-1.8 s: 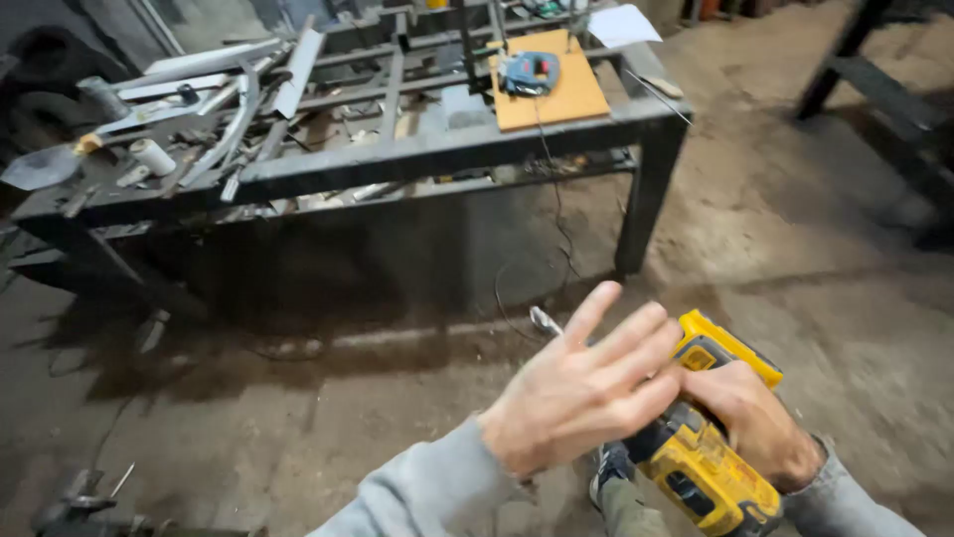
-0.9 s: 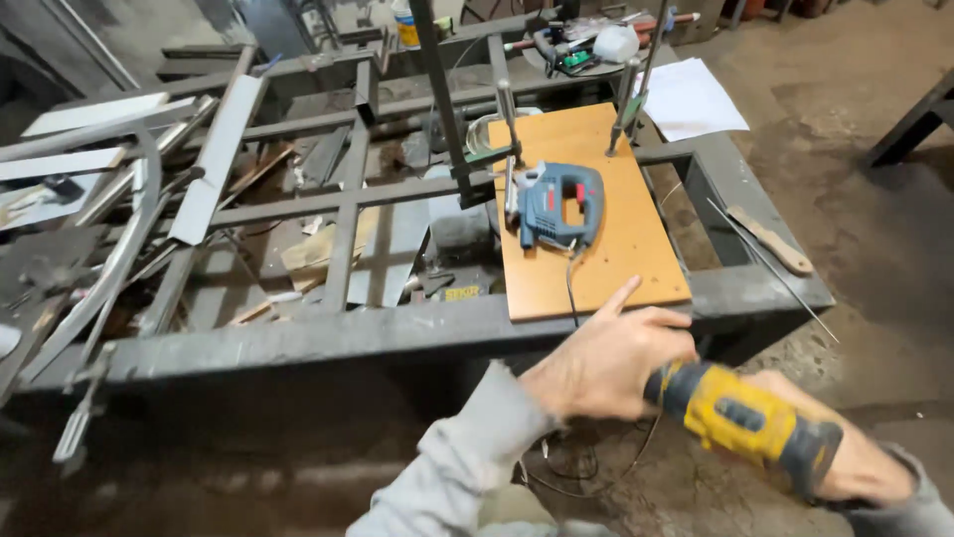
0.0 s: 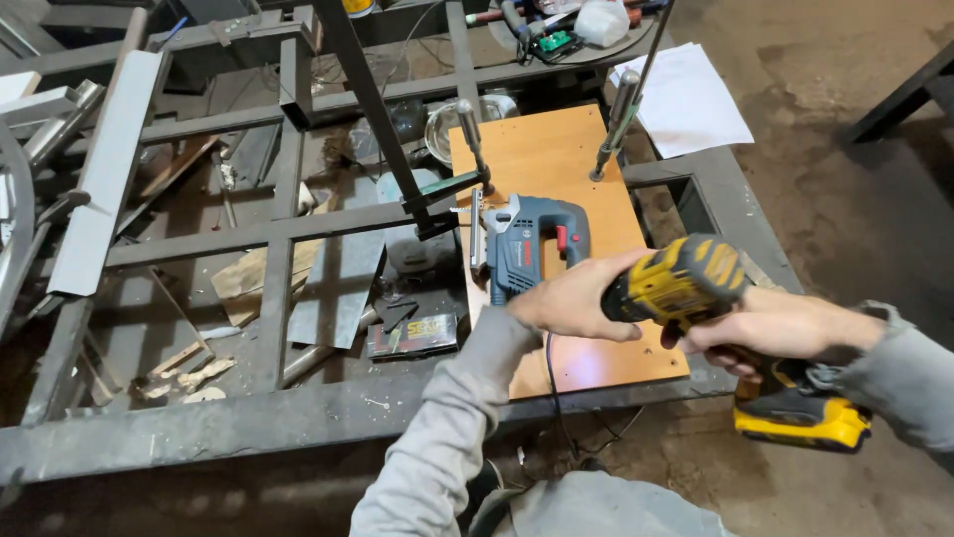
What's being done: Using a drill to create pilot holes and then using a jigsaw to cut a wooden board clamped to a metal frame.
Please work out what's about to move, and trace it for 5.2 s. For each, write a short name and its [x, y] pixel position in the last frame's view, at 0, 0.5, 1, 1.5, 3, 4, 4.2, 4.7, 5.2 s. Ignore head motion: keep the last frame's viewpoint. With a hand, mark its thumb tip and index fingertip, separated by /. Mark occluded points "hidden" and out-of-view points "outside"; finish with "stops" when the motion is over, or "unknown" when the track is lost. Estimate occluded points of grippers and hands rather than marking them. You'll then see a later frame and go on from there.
yellow and black cordless drill: [693, 286] [643, 282] [649, 285] [652, 290] hidden [624, 262] [624, 265] [620, 279] [649, 219]
blue Bosch jigsaw: [529, 243] [529, 243] [531, 243] [475, 309] [273, 246] [239, 236] stops
left hand: [637, 337]/[667, 260] [626, 285]/[641, 254] [577, 307]/[584, 255] [477, 357]/[500, 319] [250, 271]/[244, 298] [643, 269]/[635, 244] [645, 272]/[638, 246] [639, 289]/[632, 260] [678, 237]/[659, 196]
right hand: [687, 343]/[685, 348] [648, 327]/[659, 327] [656, 325]/[650, 312] [661, 331]/[653, 310] unknown

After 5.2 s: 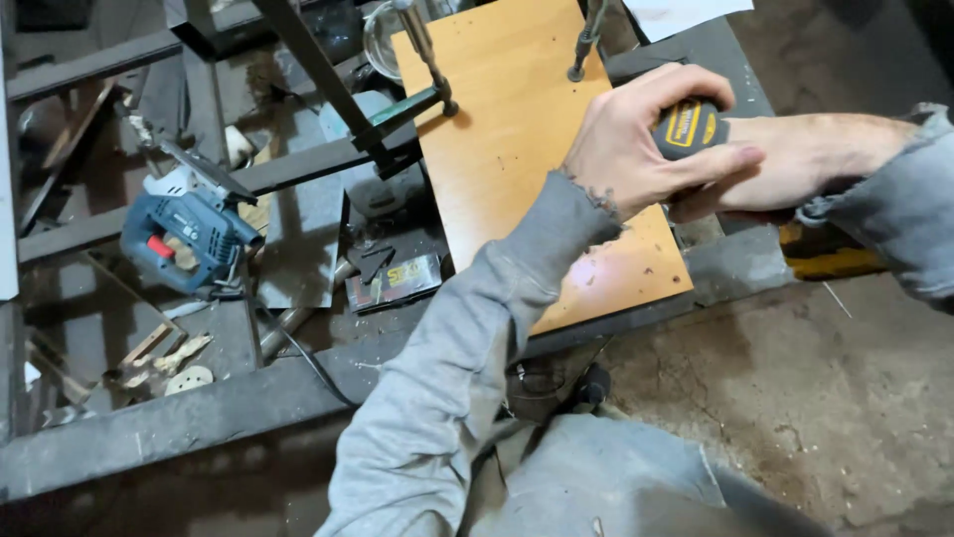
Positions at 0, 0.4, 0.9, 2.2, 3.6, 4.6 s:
yellow and black cordless drill: [690, 131] [611, 184] [612, 196] [633, 117] [641, 108] [589, 131]
left hand: [744, 161]/[715, 105] [654, 206]/[635, 168] [648, 214]/[633, 182] [676, 136]/[660, 104] [676, 122]/[660, 92] [629, 143]/[613, 116]
right hand: [672, 217]/[682, 202] [626, 244]/[630, 233] [627, 249]/[626, 236] [639, 182]/[635, 164] [646, 178]/[648, 169] [604, 189]/[598, 176]

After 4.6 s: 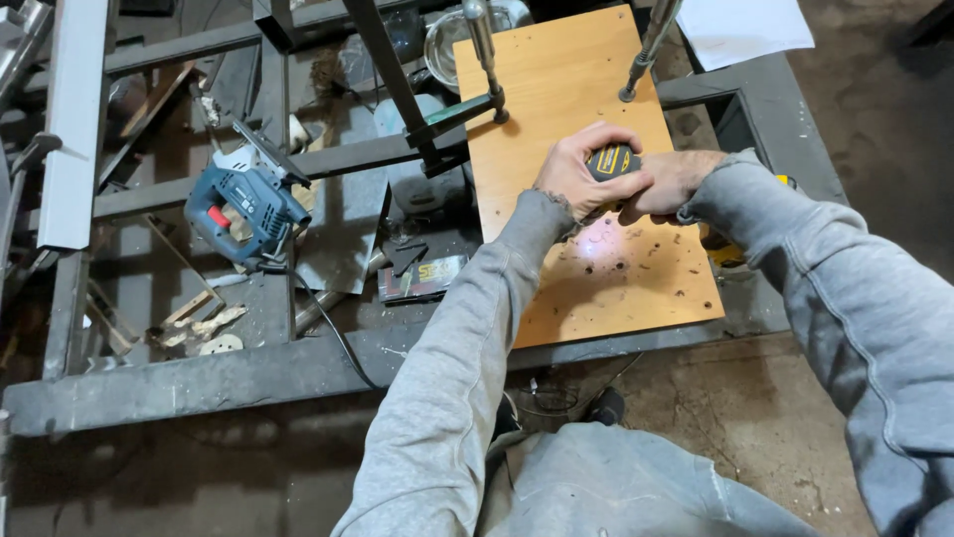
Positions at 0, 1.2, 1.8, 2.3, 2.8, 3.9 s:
yellow and black cordless drill: [614, 164] [627, 230] [255, 413] [183, 381] [190, 400] [174, 416]
blue Bosch jigsaw: [247, 206] [247, 206] [247, 206] [247, 206] [247, 206] [291, 210]
left hand: [649, 179]/[637, 153] [668, 279]/[616, 175] [190, 399]/[186, 368] [95, 385]/[108, 373] [51, 519]/[19, 494] unknown
right hand: [624, 220]/[620, 208] [621, 262]/[615, 200] [275, 401]/[224, 377] [195, 408]/[145, 368] [194, 429]/[155, 382] [272, 271]/[259, 209]

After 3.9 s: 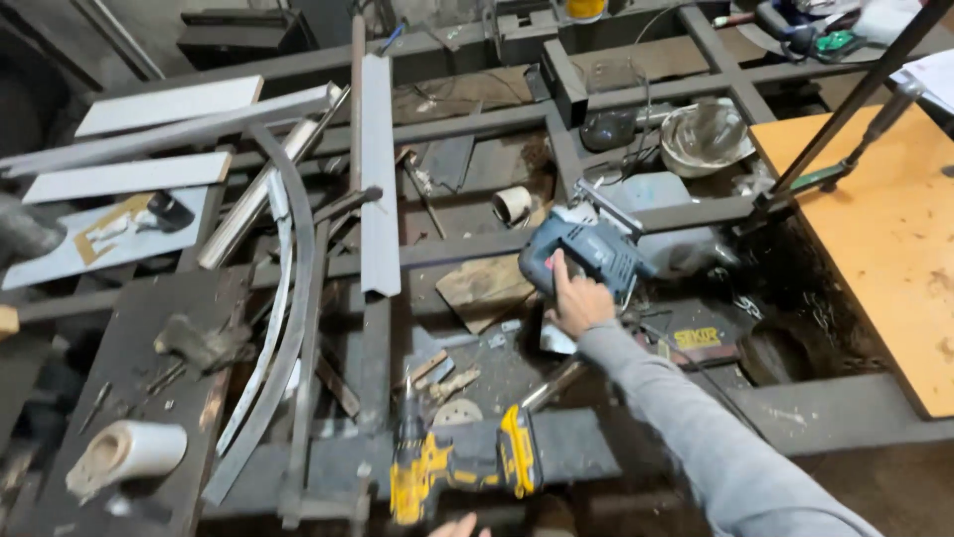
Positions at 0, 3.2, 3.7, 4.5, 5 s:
blue Bosch jigsaw: [584, 254] outside outside outside outside
right hand: [550, 313]/[560, 249] outside outside outside outside

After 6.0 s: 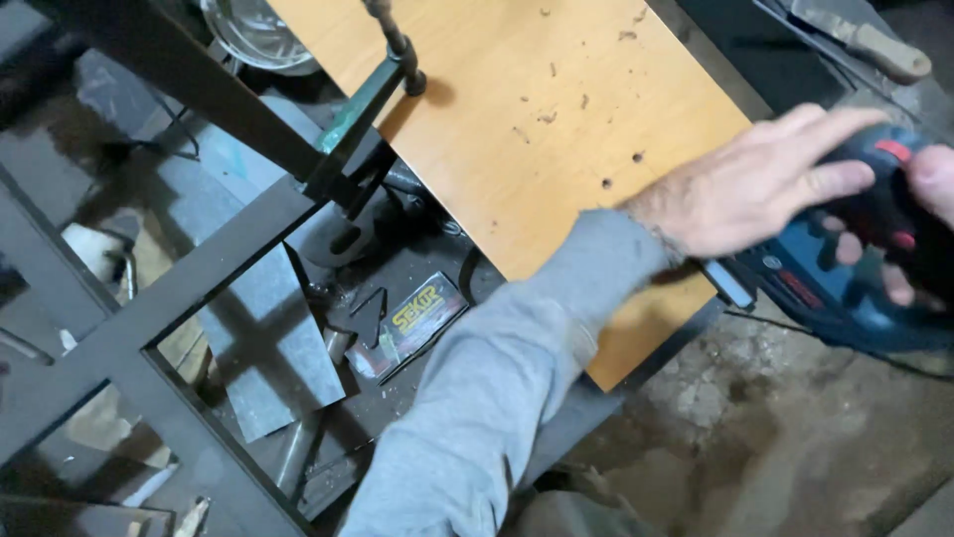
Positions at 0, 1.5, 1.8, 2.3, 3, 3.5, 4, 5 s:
blue Bosch jigsaw: [842, 246] [859, 217] [863, 219] [862, 219] [867, 217] [866, 218] [868, 217] [850, 218]
left hand: [864, 162]/[888, 109] [805, 194]/[896, 98] [806, 198]/[915, 97] [805, 201]/[918, 100] [798, 196]/[892, 89] [797, 201]/[899, 90] [796, 195]/[893, 87] [794, 191]/[883, 83]
right hand: [928, 149]/[841, 219] [942, 141]/[876, 229] [931, 130]/[878, 238] [938, 137]/[877, 241] [939, 132]/[882, 228] [942, 135]/[882, 234] [941, 132]/[876, 218] [927, 162]/[877, 219]

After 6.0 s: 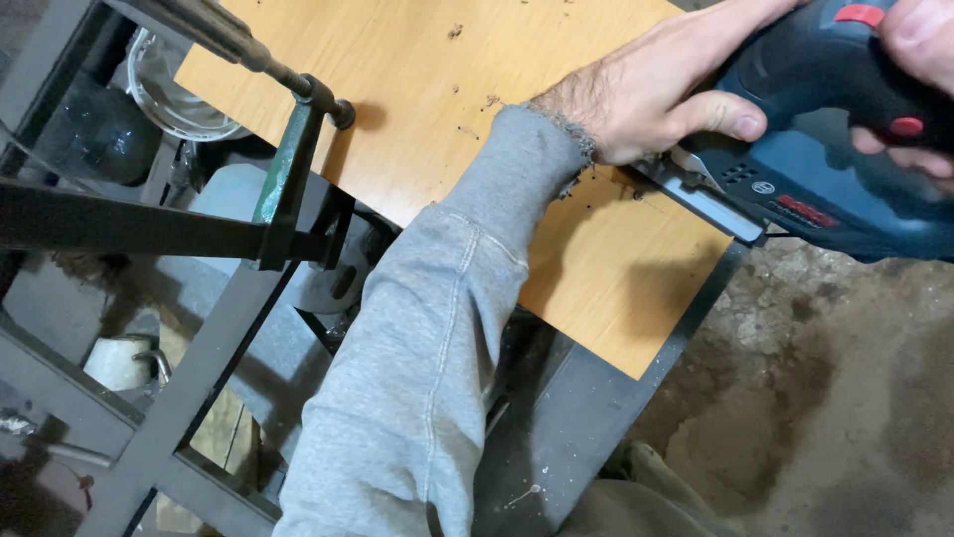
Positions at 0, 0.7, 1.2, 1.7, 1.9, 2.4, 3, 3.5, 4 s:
blue Bosch jigsaw: [838, 137] [833, 133] [833, 130] [827, 128] [826, 127] [810, 136] [807, 133] stops
left hand: [755, 127]/outside [744, 125]/outside [735, 122]/outside [738, 135]/outside [742, 140]/outside [739, 134]/outside [737, 129]/outside [735, 126]/outside [747, 116]/outside
right hand: [895, 19]/[869, 135] [882, 18]/[854, 130] [898, 13]/[868, 138] [892, 11]/[867, 137] [883, 13]/[863, 138] [846, 32]/[842, 143] [830, 41]/[840, 148] [844, 26]/[845, 140] [848, 36]/[863, 143]

